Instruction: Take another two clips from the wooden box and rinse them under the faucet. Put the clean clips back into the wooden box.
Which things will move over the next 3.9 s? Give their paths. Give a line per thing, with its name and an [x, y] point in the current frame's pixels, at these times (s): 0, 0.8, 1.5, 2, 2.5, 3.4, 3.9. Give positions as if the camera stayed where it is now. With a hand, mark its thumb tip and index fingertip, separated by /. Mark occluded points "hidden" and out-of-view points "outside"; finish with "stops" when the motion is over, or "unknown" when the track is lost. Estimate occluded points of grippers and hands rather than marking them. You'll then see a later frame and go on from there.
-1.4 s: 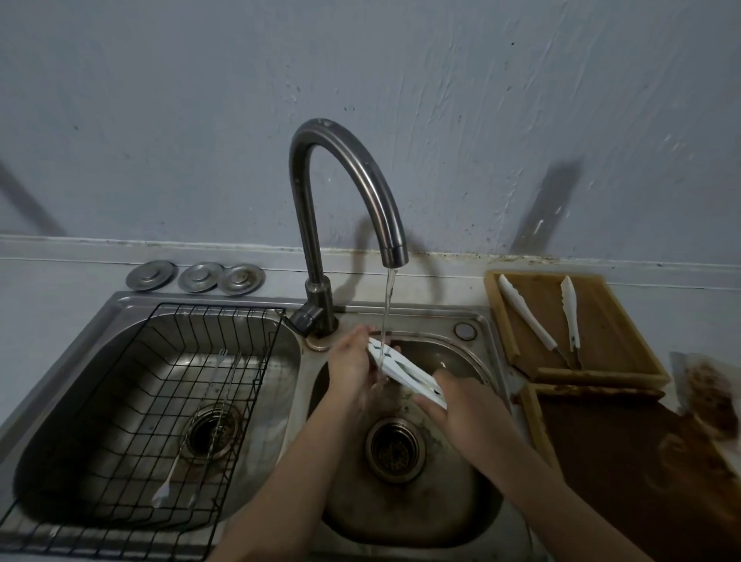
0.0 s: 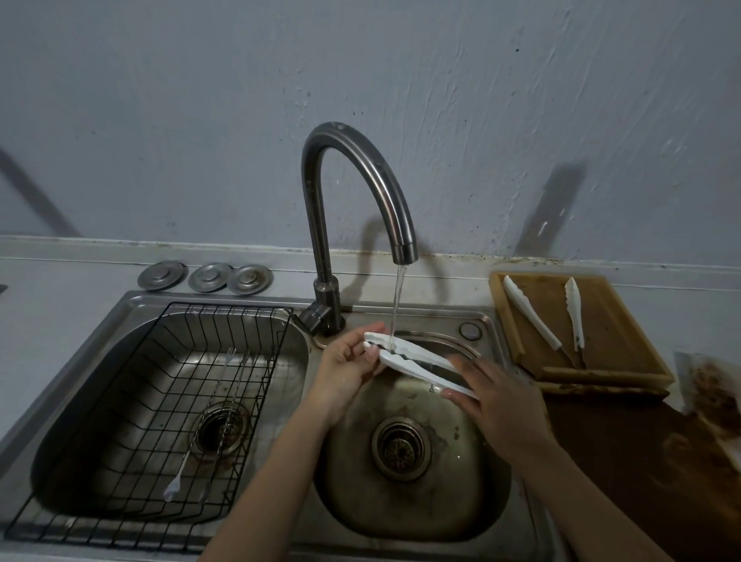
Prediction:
white plastic tongs: [419, 363] [384, 371] [411, 409] [390, 362] [411, 397] [562, 307] [555, 307]
left hand: [376, 350]/[388, 334] [304, 327]/[283, 323] [302, 311]/[291, 306] [305, 313]/[294, 306] [311, 320]/[295, 308] [499, 352]/[518, 327] [500, 352]/[517, 340]
right hand: [439, 389]/[448, 357] [397, 393]/[409, 385] [414, 402]/[425, 399] [394, 387]/[417, 349] [416, 408]/[432, 392] [564, 324]/[580, 312] [554, 320]/[571, 308]

